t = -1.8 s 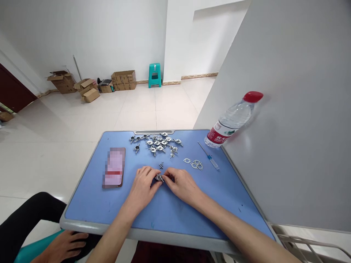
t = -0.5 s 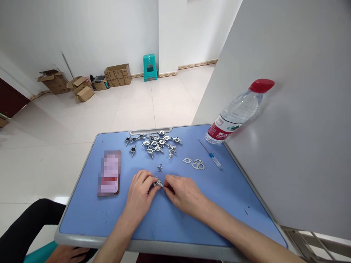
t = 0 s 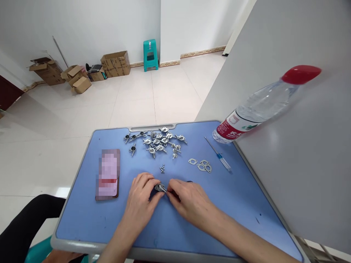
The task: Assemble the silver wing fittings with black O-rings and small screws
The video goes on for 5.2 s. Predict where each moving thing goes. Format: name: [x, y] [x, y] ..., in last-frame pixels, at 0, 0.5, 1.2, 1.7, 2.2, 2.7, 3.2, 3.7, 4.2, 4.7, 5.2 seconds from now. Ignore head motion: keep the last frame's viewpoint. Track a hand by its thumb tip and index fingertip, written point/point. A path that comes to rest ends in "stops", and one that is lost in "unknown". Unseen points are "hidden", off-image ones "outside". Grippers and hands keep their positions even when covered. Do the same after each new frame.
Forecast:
left hand: [161, 189]/[161, 185] [159, 187]/[162, 186] [161, 187]/[163, 187] [160, 188]/[162, 188] [160, 188]/[163, 188] [160, 189]/[162, 188] [159, 188]/[162, 188] [159, 188]/[161, 188] [159, 188]/[161, 188] [161, 191]/[162, 193] [161, 191]/[163, 193]

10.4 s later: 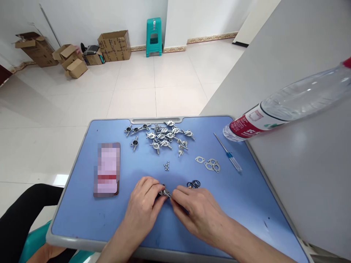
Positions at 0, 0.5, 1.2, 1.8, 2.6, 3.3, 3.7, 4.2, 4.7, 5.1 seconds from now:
right hand: [175, 197]/[179, 210] [174, 195]/[176, 203] [173, 195]/[175, 205] [174, 195]/[175, 197] [177, 191]/[178, 201] [177, 192]/[177, 203] [177, 191]/[177, 202] [178, 191]/[177, 202] stops

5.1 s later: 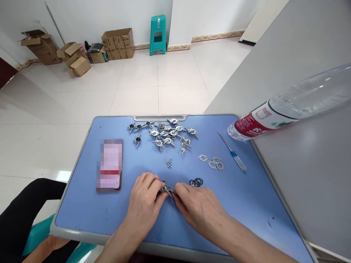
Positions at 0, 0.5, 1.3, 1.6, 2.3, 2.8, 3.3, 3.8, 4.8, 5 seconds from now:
left hand: [163, 187]/[165, 191] [161, 190]/[167, 184] [161, 189]/[165, 189] [157, 189]/[165, 190] [158, 190]/[159, 193] [156, 189]/[160, 191] [154, 185]/[160, 189] [166, 191]/[169, 184] [163, 187]/[168, 187] [163, 188]/[169, 189]
right hand: [179, 189]/[180, 201] [181, 189]/[180, 200] [175, 194]/[174, 199] [170, 198]/[172, 203] [173, 195]/[175, 199] [178, 188]/[176, 193] [177, 186]/[173, 186] [178, 186]/[174, 186] [177, 189]/[175, 198] [177, 191]/[177, 202]

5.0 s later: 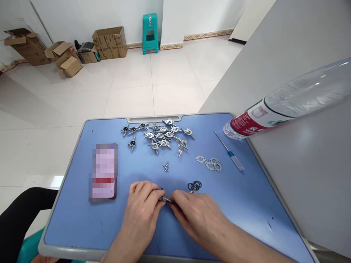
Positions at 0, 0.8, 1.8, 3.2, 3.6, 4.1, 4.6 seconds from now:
right hand: [175, 197]/[176, 209] [172, 193]/[171, 197] [172, 199]/[177, 212] [174, 200]/[178, 205] [174, 199]/[175, 203] [174, 200]/[178, 205] [178, 200]/[181, 207]

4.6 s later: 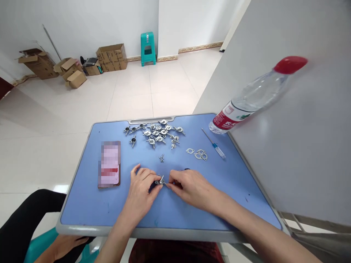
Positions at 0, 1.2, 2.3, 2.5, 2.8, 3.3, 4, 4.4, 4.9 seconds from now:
small silver screw: hidden hidden hidden hidden hidden [156, 142] [169, 174] [161, 179] [161, 181]
right hand: [172, 183]/[174, 187] [167, 151]/[161, 151] [173, 152]/[170, 153] [171, 148]/[165, 146] [167, 149]/[157, 145] [167, 149]/[158, 144] [170, 173]/[168, 176] [168, 180]/[164, 181] [165, 180]/[163, 183]

